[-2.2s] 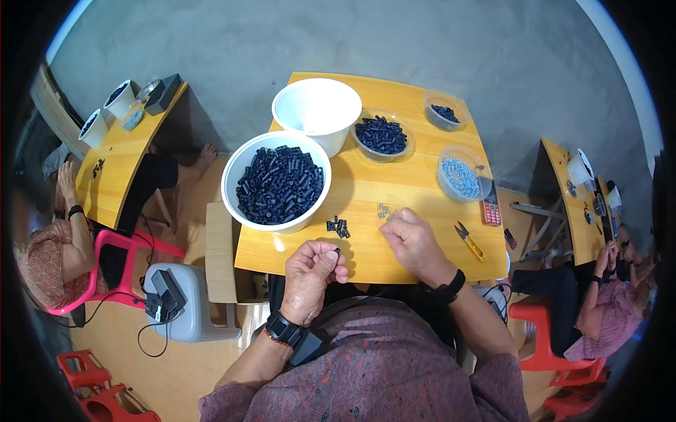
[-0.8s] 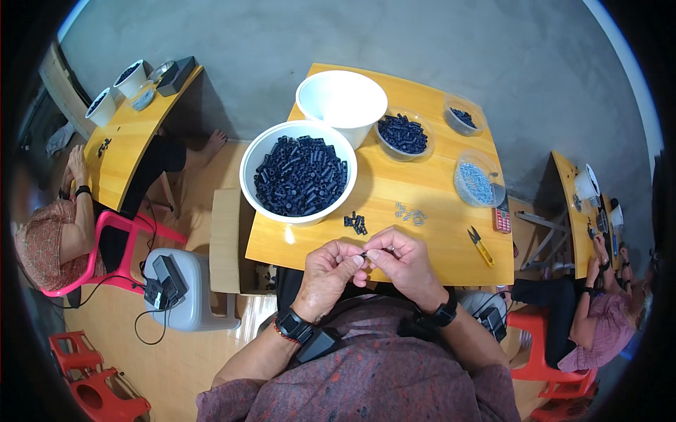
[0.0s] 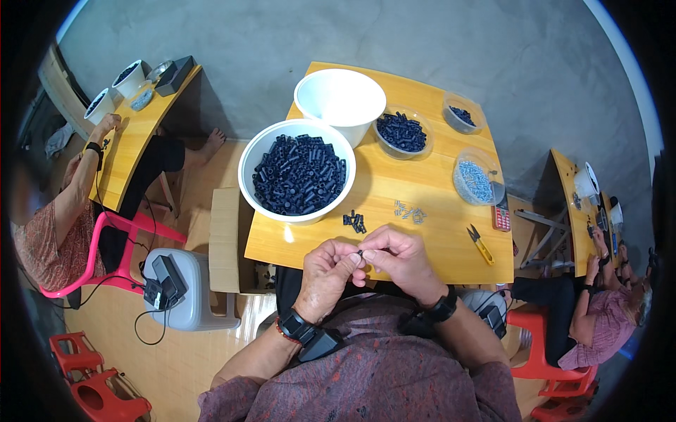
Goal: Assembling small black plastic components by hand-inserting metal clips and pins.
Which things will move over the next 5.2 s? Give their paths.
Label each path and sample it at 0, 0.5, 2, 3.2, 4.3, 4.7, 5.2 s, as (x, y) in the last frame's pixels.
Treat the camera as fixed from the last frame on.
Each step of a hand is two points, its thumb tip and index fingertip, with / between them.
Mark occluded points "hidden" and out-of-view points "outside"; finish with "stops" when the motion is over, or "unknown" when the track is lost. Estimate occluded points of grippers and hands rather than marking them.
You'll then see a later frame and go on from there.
small black plastic housing: (359, 253) (359, 253) (349, 244) (357, 251) (355, 251) (359, 257) (359, 262)
left hand: (357, 254)/(359, 253) (356, 253)/(359, 253) (347, 246)/(348, 243) (354, 250)/(357, 248) (354, 252)/(353, 252) (351, 255)/(356, 256) (356, 261)/(359, 265)
right hand: (368, 251)/(364, 247) (368, 255)/(365, 254) (382, 228)/(381, 225) (371, 241)/(365, 238) (365, 251)/(359, 243) (359, 270)/(361, 250) (358, 274)/(364, 263)

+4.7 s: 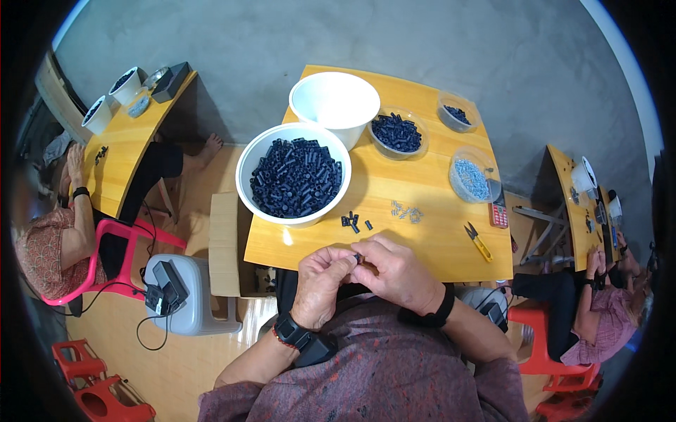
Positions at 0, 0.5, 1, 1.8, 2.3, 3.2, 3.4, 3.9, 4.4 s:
small black plastic housing: (369, 225) (369, 225) (369, 225) (375, 246) (359, 263) stops
left hand: (349, 256)/(354, 257) (355, 262)/(357, 266) (257, 237)/(257, 242) (281, 245)/(266, 245) (357, 264)/(356, 257) stops
right hand: (357, 270)/(359, 251) (357, 274)/(362, 264) (374, 232)/(379, 221) (385, 249)/(386, 244) (399, 243)/(397, 237) (403, 221)/(403, 220) (406, 226)/(407, 224) stops

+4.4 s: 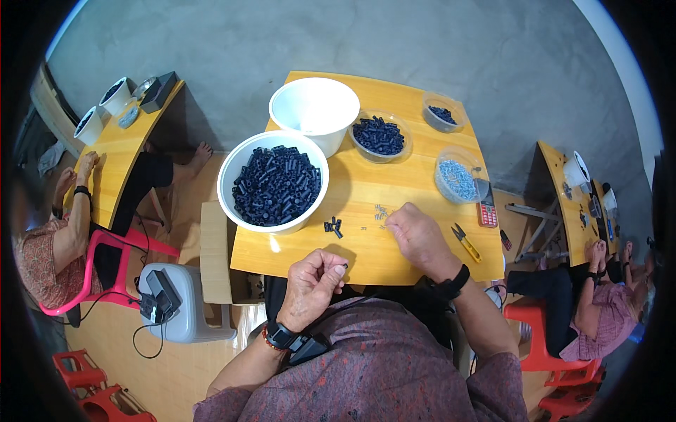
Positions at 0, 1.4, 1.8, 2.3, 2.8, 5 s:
small black plastic housing: (344, 266) (340, 262) (338, 260) (342, 264) (339, 261) (330, 254)
left hand: (342, 267)/(344, 266) (337, 263)/(339, 261) (336, 261)/(337, 257) (338, 263)/(338, 263) (337, 262)/(337, 263) (329, 254)/(331, 252)
right hand: (393, 226)/(394, 224) (401, 202)/(401, 203) (358, 258)/(355, 253) (351, 266)/(344, 261) (348, 257)/(345, 253) (354, 236)/(351, 232)

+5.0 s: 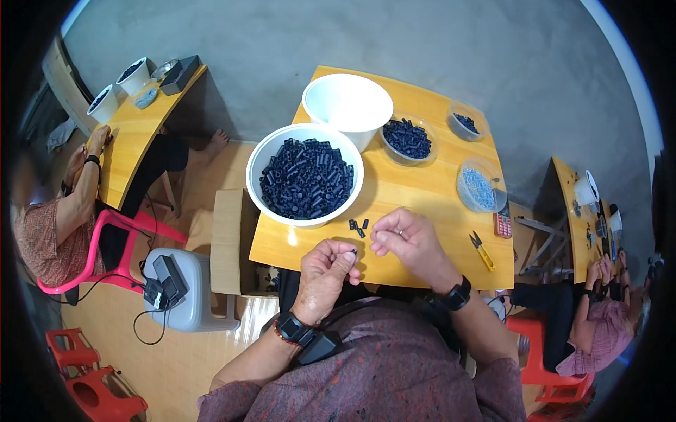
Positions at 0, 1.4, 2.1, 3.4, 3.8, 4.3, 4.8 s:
small black plastic housing: (353, 252) (357, 257) hidden (361, 258) (301, 246) (226, 226) hidden
left hand: (352, 252)/(354, 250) (355, 256)/(358, 254) (358, 260)/(358, 261) (356, 259)/(360, 263) (358, 267)/(361, 271) (230, 231)/(228, 235) (233, 236)/(225, 235)
right hand: (379, 236)/(376, 232) (370, 253)/(367, 247) (373, 263)/(362, 262) (364, 269)/(365, 250) (364, 277)/(366, 268) (375, 238)/(374, 227) (374, 245)/(374, 242)

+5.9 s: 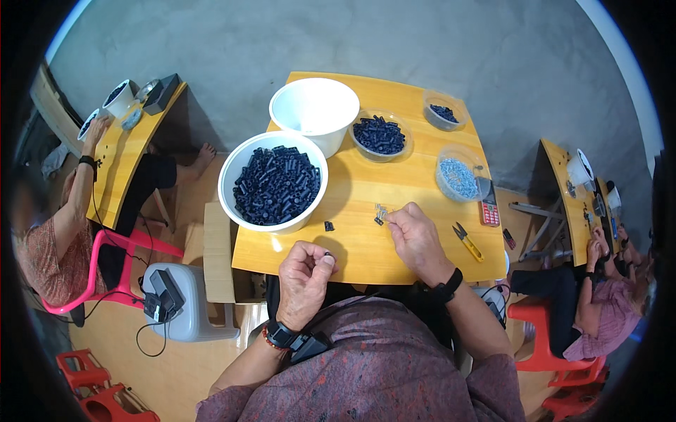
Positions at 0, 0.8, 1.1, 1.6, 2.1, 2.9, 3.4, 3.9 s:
small black plastic housing: (327, 254) (337, 258) (341, 259) (342, 262) (342, 263) (330, 255) stops
small black plastic insert: hidden hidden hidden hidden hidden (331, 225) (332, 225) (343, 234)
tiny metal clip: hidden (363, 245) (344, 257) (344, 259) (344, 261) hidden hidden hidden
left hand: (330, 257)/(326, 256) (337, 262)/(336, 257) (338, 263)/(339, 261) (339, 267)/(336, 268) (339, 267)/(336, 267) (329, 256)/(331, 255) (322, 251)/(324, 247) (325, 253)/(328, 251)
right hand: (395, 226)/(392, 220) (375, 246)/(378, 244) (358, 263)/(356, 257) (359, 268)/(360, 262) (352, 261)/(355, 256) (342, 261)/(337, 258) (338, 231)/(337, 220) (354, 233)/(352, 228)

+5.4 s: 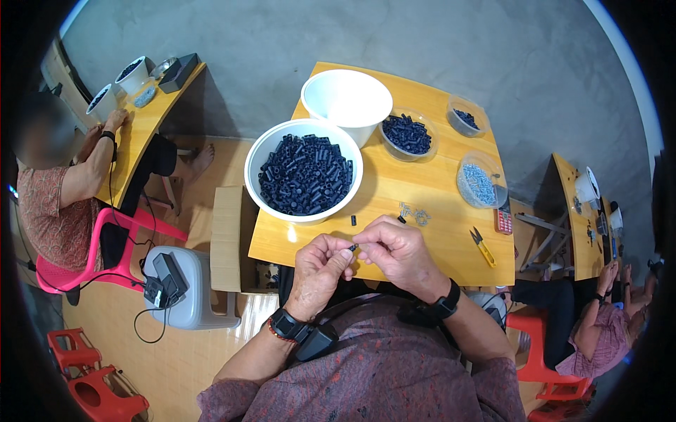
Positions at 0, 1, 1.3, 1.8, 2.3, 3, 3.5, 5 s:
small black plastic housing: (351, 249) (353, 251) (356, 252) (298, 238) (239, 221) hidden hidden hidden
left hand: (349, 250)/(352, 248) (347, 249)/(351, 249) (348, 253)/(354, 254) (350, 257)/(353, 258) (236, 229)/(232, 226) (268, 182)/(266, 167) (306, 196)/(311, 164) (294, 134)/(310, 143)
right hand: (365, 247)/(361, 241) (357, 262)/(358, 241) (355, 267)/(359, 252) (356, 271)/(355, 259) (408, 257)/(408, 243) (409, 259)/(409, 252) (403, 262)/(405, 255) (423, 253)/(425, 251)

